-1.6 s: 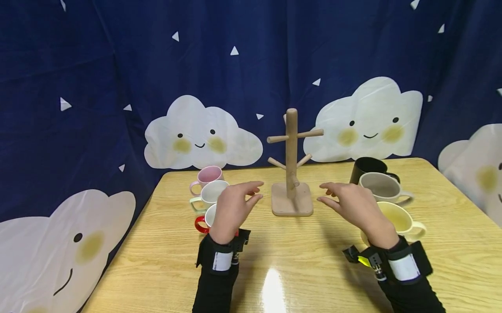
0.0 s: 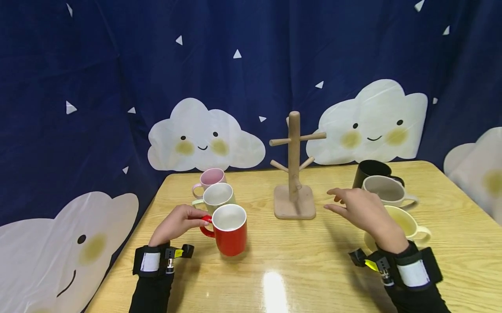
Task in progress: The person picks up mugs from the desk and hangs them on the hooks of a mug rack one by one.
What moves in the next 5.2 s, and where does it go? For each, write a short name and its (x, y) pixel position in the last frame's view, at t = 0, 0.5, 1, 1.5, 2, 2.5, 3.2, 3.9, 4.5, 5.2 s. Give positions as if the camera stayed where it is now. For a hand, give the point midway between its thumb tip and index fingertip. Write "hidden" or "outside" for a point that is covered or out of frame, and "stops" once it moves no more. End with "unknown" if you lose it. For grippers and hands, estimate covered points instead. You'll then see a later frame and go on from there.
red mug: (230, 230) (262, 217) (310, 215) (314, 223) (310, 219) (307, 217) (316, 208) (320, 198) (312, 197) (301, 199)
left hand: (214, 222) (243, 208) (284, 205) (290, 210) (285, 209) (283, 205) (265, 193) (259, 194) stops
right hand: (328, 200) (331, 199) (336, 197) (339, 196) (329, 181) (301, 201) (315, 190) (328, 185) (317, 186) (311, 196)

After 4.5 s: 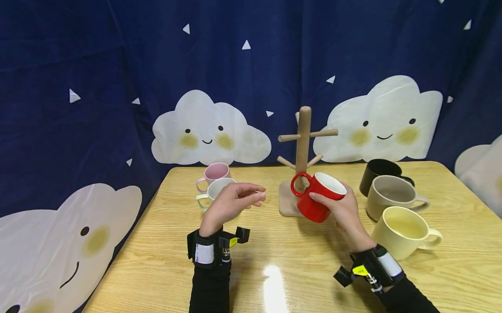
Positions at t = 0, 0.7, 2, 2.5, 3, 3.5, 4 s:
red mug: (321, 197) (309, 198) stops
left hand: (267, 193) (268, 194) (263, 193) (258, 191) (257, 191) (257, 190) (258, 198)
right hand: (325, 184) (318, 195) (351, 172) (379, 165) (377, 166) (361, 184) (349, 205)

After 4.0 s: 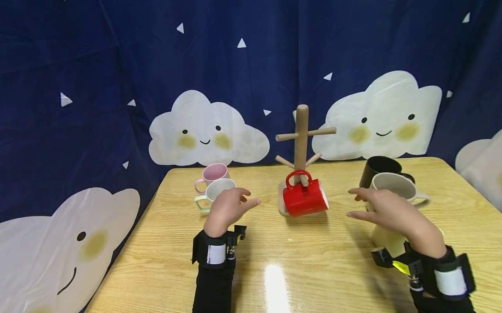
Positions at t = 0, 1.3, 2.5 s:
right hand: (349, 204) (357, 172) (298, 114)

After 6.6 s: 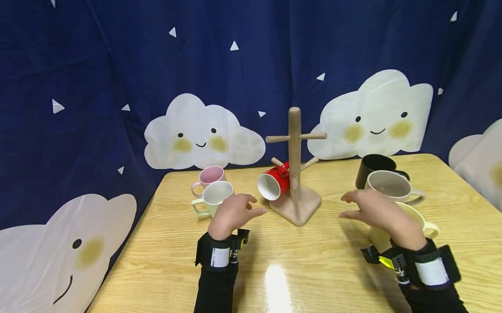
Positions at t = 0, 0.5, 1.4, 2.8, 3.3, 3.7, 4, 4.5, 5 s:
pale green ribbed mug: (217, 196) (217, 196) (217, 196) (218, 196) (248, 195) (296, 198) (310, 203) (310, 210) (311, 216)
left hand: (264, 207) (264, 207) (204, 186) (198, 195) (226, 192) (270, 191) (286, 195) (285, 198) (286, 201)
right hand: (342, 209) (341, 210) (343, 212) (342, 214) (343, 211) (343, 210) (344, 209) (343, 209) (344, 174)

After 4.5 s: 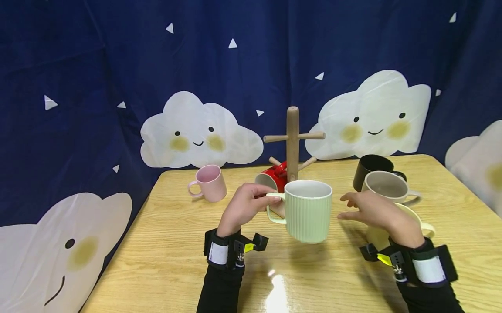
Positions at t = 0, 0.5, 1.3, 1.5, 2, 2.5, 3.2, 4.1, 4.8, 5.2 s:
pale green ribbed mug: (307, 211) (309, 217) (308, 215) (308, 214) (327, 200) (322, 198) (319, 198) (308, 203) stops
left hand: (282, 199) (283, 202) (284, 201) (283, 200) (265, 186) (263, 187) (263, 187) (264, 188) (264, 188) (256, 186)
right hand: (340, 210) (342, 174) (305, 200) (304, 201) (323, 186) (319, 184) (317, 186) (317, 195) (322, 189) (342, 172)

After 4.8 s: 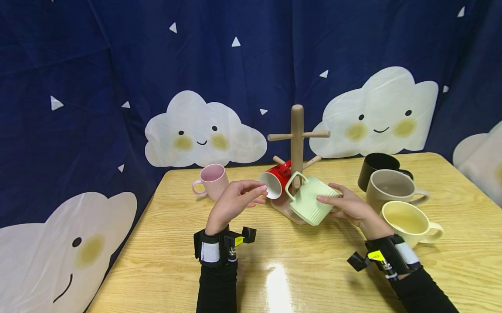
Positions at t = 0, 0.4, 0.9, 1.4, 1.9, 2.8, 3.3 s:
left hand: (269, 188) (260, 185) (242, 182) (252, 196) stops
right hand: (326, 189) (347, 171) (384, 161) (363, 182) (361, 183) (292, 113) (294, 118)

